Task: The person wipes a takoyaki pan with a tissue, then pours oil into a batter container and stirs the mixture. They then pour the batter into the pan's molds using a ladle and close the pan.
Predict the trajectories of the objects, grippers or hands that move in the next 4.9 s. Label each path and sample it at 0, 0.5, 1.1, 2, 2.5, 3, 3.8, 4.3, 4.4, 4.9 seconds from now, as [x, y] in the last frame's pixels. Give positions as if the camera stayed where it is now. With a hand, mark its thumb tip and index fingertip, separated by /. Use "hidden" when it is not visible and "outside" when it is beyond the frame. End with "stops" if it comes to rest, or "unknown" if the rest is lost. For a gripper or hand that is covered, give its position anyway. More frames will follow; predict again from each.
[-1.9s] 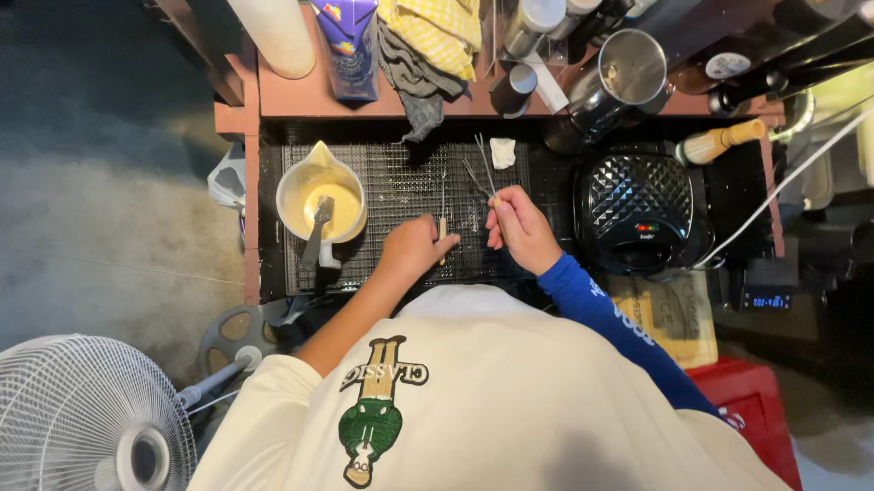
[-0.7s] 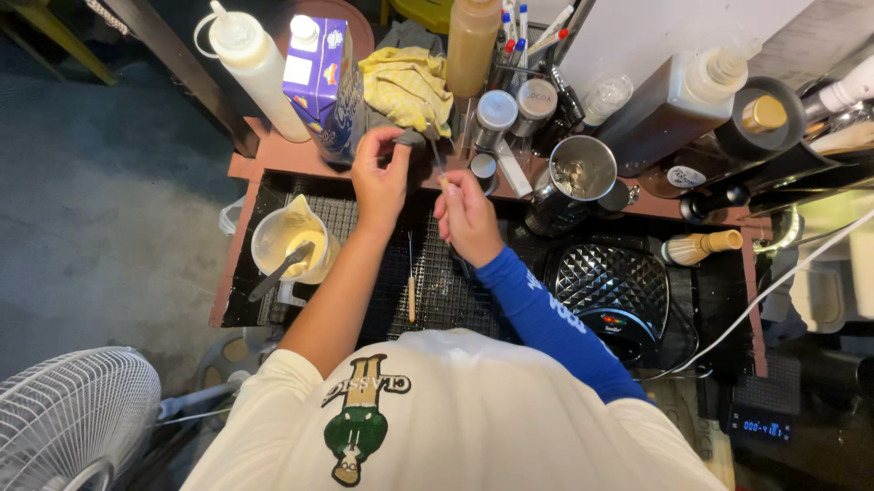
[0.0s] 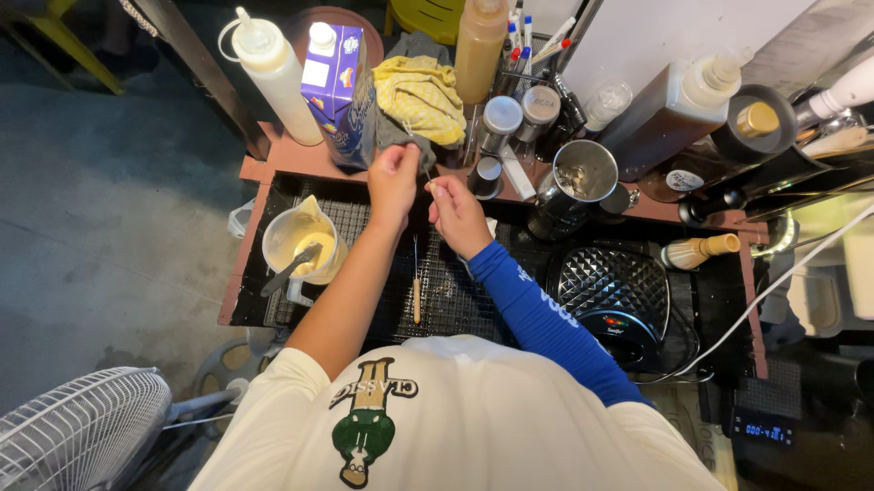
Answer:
wooden-handled metal pick: [427, 177] [433, 197] [439, 281] hidden hidden hidden [444, 300] [452, 296] stops
wooden-handled metal pick: [417, 281] [417, 281] [417, 281] [421, 182] [450, 262] [421, 296] [436, 292] [441, 285] stops
small steel fork: [466, 265] [466, 265] [466, 265] [466, 265] [466, 265] [446, 278] [445, 277] hidden hidden hidden
gray cloth: [399, 140] [398, 148] [401, 142] [392, 146] [395, 155] [400, 185] stops
left hand: [412, 145]/[416, 156] [405, 138]/[413, 142] [400, 146]/[409, 152] [417, 159]/[418, 165] [415, 160]/[414, 166] [412, 285]/[395, 294] [442, 290]/[424, 293] [444, 287]/[424, 292] [441, 288]/[421, 294] [465, 289]/[439, 289]
right hand: [436, 187]/[426, 189] [443, 217]/[437, 221] [419, 281]/[440, 280] [418, 208]/[433, 208] [456, 288]/[470, 293] [451, 298]/[466, 300] [451, 294]/[462, 289] [464, 268]/[473, 267] [462, 258]/[471, 254] [503, 260]/[501, 261]

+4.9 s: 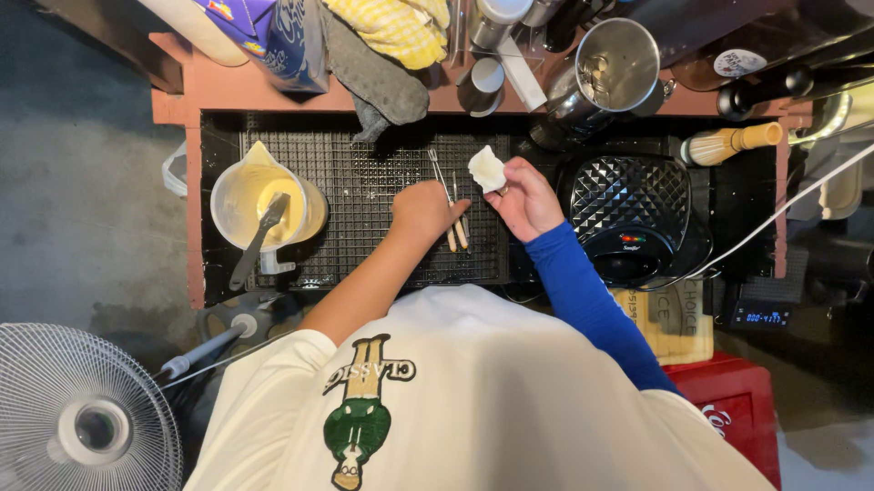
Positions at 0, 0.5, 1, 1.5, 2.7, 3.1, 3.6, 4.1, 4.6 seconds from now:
wooden-handled metal pick: [459, 218] [478, 227] [537, 201] hidden hidden hidden hidden [376, 234] [376, 234]
wooden-handled metal pick: [445, 202] [475, 217] [532, 202] hidden hidden hidden hidden [386, 219] [386, 219]
folded white tissue: [486, 169] [672, 208] [676, 254] [486, 221] [380, 170] [393, 175] [411, 175] [333, 139] [333, 139]
plastic batter jug with spatula: [266, 205] [266, 205] [266, 205] [266, 205] [202, 177] [214, 168] [119, 78] stops
left hand: [467, 207]/[437, 208] [482, 215]/[463, 216] [539, 197]/[514, 195] [308, 268]/[292, 278] [251, 224]/[252, 229] [269, 221]/[255, 215] [305, 290]/[287, 275] [350, 299]/[294, 263] [78, 386]/[96, 373]
right hand: [511, 169]/[509, 171] [626, 205]/[623, 206] [627, 232]/[625, 229] [487, 194]/[488, 188] [447, 175]/[450, 164] [451, 176]/[454, 162] [447, 156]/[445, 135] [370, 265]/[361, 196] [284, 299]/[270, 290]

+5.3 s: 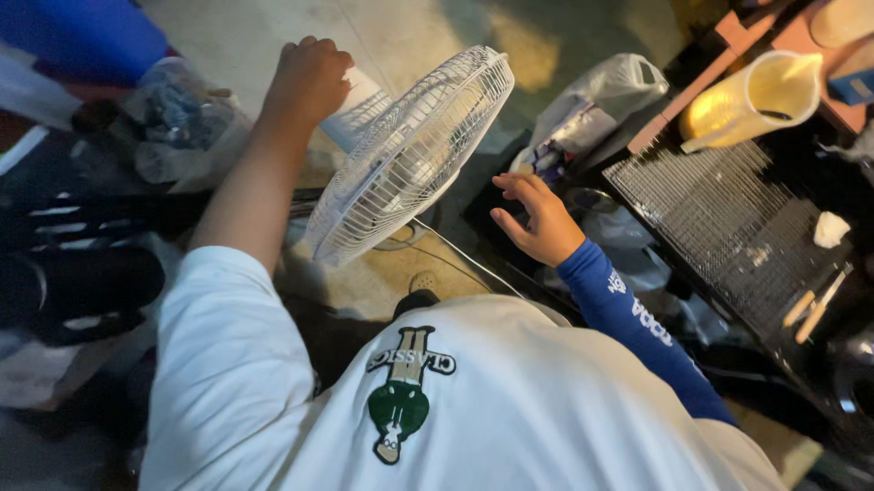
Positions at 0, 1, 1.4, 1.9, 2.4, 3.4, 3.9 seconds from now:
white standing fan: [407, 153] [432, 150] [427, 145] [410, 130] [416, 112] [402, 116] [420, 120]
left hand: [348, 83]/[343, 68] [337, 129]/[327, 128] [378, 64]/[367, 57] [391, 69]/[389, 84] [400, 66]/[392, 78] [383, 38]/[373, 61] [393, 61]/[384, 85]
right hand: [496, 212]/[498, 178] [502, 199]/[507, 159] [509, 203]/[507, 181] [505, 197]/[500, 182] [509, 185]/[502, 169] [478, 117]/[472, 89] [478, 126]/[478, 88]

